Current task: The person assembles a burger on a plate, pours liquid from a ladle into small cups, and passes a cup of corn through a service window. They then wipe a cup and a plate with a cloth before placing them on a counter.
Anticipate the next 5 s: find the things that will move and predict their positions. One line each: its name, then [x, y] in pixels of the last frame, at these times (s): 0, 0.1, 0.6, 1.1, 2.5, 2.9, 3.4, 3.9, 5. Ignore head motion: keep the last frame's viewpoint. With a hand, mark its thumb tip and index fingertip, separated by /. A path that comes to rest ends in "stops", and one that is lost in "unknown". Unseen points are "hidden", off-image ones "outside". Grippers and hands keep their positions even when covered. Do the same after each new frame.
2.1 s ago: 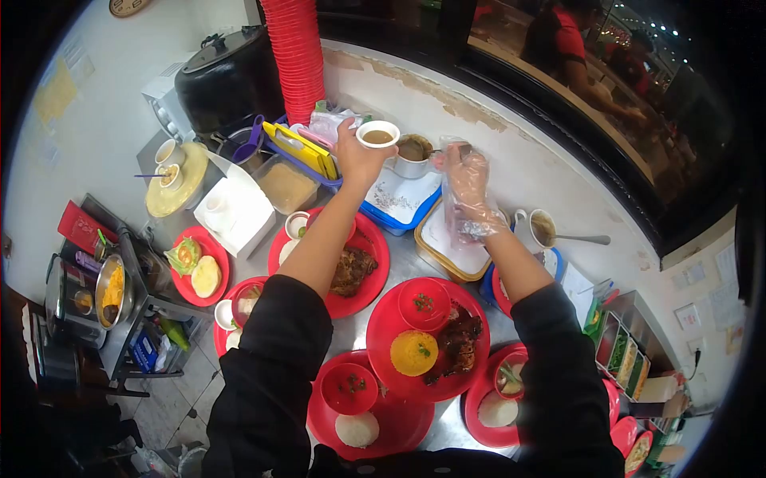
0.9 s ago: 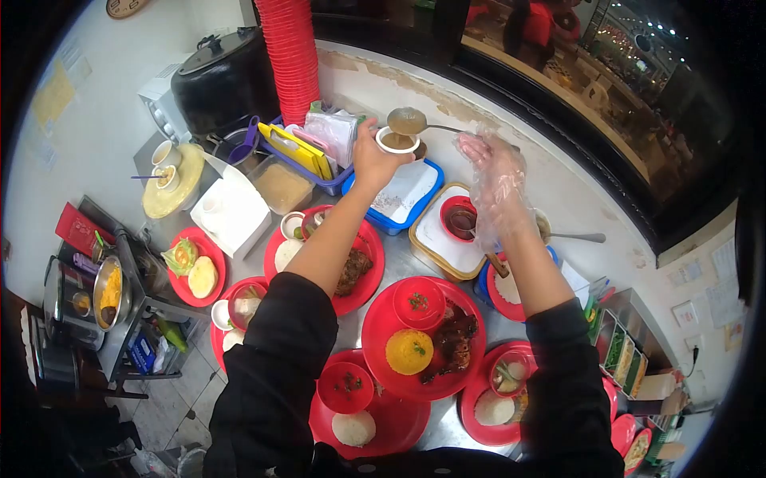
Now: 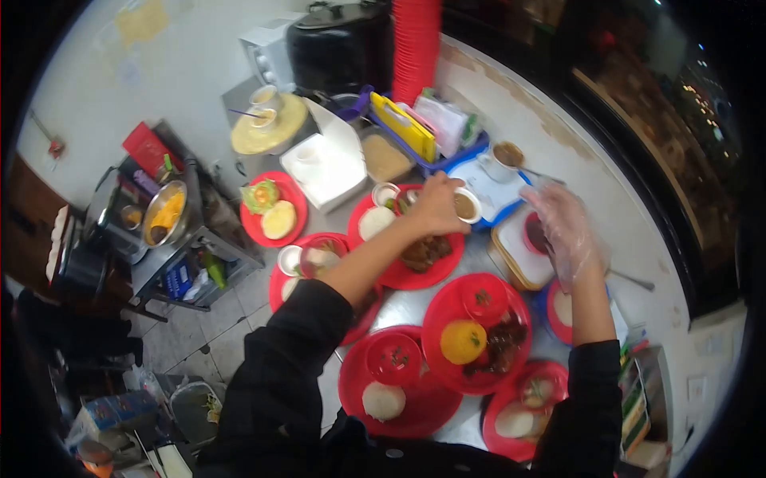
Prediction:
small white sauce cup: [464, 206] [470, 217] [485, 249] [479, 254] stops
left hand: [466, 227]/[459, 182] [470, 238]/[466, 194] [482, 267]/[475, 228] [472, 268]/[473, 235] [403, 337]/[403, 316] [303, 365]/[292, 346] [289, 359]/[280, 341] [420, 392]/[434, 376] outside
right hand: [536, 195]/[539, 191] [557, 211]/[553, 206] [638, 387]/[643, 371] [632, 414]/[640, 401] [634, 341]/[631, 336] [590, 279]/[588, 280] [610, 287]/[607, 285] outside outside

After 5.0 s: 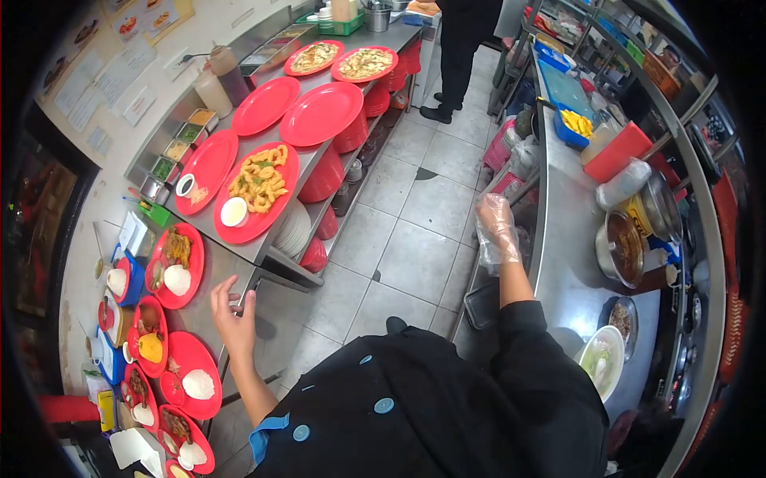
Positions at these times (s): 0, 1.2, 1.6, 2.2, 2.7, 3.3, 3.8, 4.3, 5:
stainless steel fridge door: [278, 329] [251, 344] [299, 316] [307, 302] [307, 299] [300, 293] [305, 297] [294, 316] hidden
clear plastic food container: hidden hidden hidden hidden hidden hidden hidden [271, 362] [201, 373]
clear plastic container lid: hidden hidden hidden hidden hidden hidden hidden [270, 360] [198, 370]
left hand: [251, 291]/[236, 274] [253, 409]/[254, 409] [280, 359]/[283, 359] [251, 290]/[248, 290] [254, 325]/[243, 321] [280, 327]/[260, 327] [260, 312]/[258, 309] [267, 379]/[267, 379] [193, 391]/[205, 363]
right hand: [475, 201]/[480, 204] [344, 390]/[345, 388] [330, 334]/[349, 333] [332, 311]/[349, 309] [326, 308]/[344, 306] [316, 309]/[338, 302] [333, 306]/[350, 302] [326, 344]/[335, 338] [228, 432]/[209, 423]

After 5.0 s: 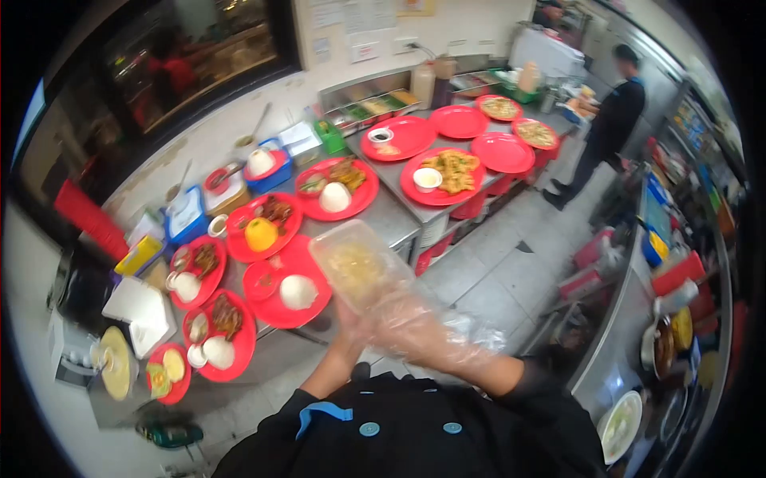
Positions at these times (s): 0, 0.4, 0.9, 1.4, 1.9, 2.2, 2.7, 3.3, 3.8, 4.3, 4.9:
clear plastic food container: [359, 270] [376, 253] [379, 264] [395, 266] [426, 282] [427, 282] [429, 282] [437, 284] [448, 296] [439, 273] [455, 284]
clear plastic container lid: [359, 265] [380, 248] [387, 233] [430, 291] [427, 332] [426, 331] [428, 334] [437, 337] [437, 334] [415, 297] [422, 303]
left hand: [336, 281]/[368, 264] [355, 264]/[384, 253] [353, 258]/[390, 248] [359, 258]/[405, 256] [410, 262]/[413, 248] [427, 293]/[432, 288] [430, 320]/[431, 320] [431, 326]/[437, 321] [453, 279]/[455, 275] [374, 159]/[378, 154] [269, 135]/[268, 133]
right hand: [385, 325]/[374, 305] [378, 307]/[380, 299] [401, 260]/[406, 258] [443, 259]/[449, 264] [452, 283]/[456, 294] [453, 286]/[454, 296] [452, 287]/[456, 296] [464, 289]/[463, 299] [471, 295]/[471, 309] [463, 278]/[462, 294] [466, 295]/[469, 294]

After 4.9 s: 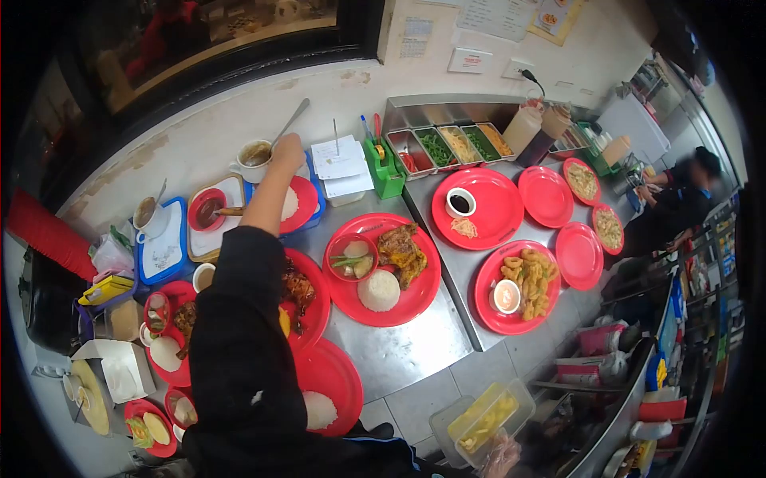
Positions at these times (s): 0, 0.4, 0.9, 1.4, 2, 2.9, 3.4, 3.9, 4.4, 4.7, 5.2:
stainless steel fridge door: [401, 414] [401, 414] [401, 414] [401, 414] [401, 414] [393, 399] [434, 421] [463, 394] [463, 403] [429, 416] [402, 415]
clear plastic food container: [488, 421] [486, 437] outside outside outside [326, 474] [322, 450] [375, 347] hidden hidden hidden
clear plastic container lid: [449, 430] [451, 458] outside outside outside [326, 471] [323, 448] [376, 345] hidden hidden hidden
left hand: [297, 148]/[297, 143] [457, 422]/[464, 399] outside outside outside outside/[318, 474] [310, 460]/[314, 452] [366, 347]/[368, 341] [370, 373]/[365, 362] [379, 445]/[373, 432] [439, 439]/[440, 426]
right hand: [497, 441]/[498, 434] [507, 450]/[501, 461] outside outside outside [355, 416]/[345, 401] [408, 456]/[420, 441] [466, 446]/[485, 428] [455, 450]/[474, 437] [403, 462]/[415, 449] [474, 455]/[475, 447]

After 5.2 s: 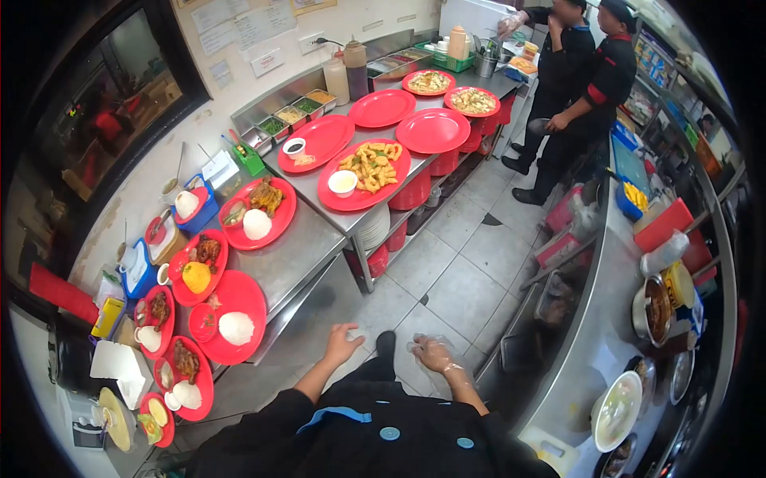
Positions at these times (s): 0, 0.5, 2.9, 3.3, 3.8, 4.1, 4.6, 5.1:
large white plate: hidden hidden [443, 76] [471, 57] [471, 63] [454, 75] [444, 69] [444, 63]
gray cloth: hidden hidden outside [480, 22] [466, 64] [450, 74] [440, 67] [441, 61]
hinged steel condiment lid: hidden [382, 47] [382, 47] [382, 47] [381, 46] [378, 64] [389, 67] [389, 67]
left hand: [360, 334]/[354, 319] [369, 210]/[368, 215] [486, 59]/[483, 79] [453, 47]/[451, 54] [455, 61]/[450, 65] [457, 65]/[442, 76] [441, 58]/[429, 65] [443, 54]/[433, 60]
right hand: [412, 345]/[416, 338] [481, 254]/[482, 251] outside outside [419, 30]/[411, 24] [407, 40]/[404, 38] outside outside

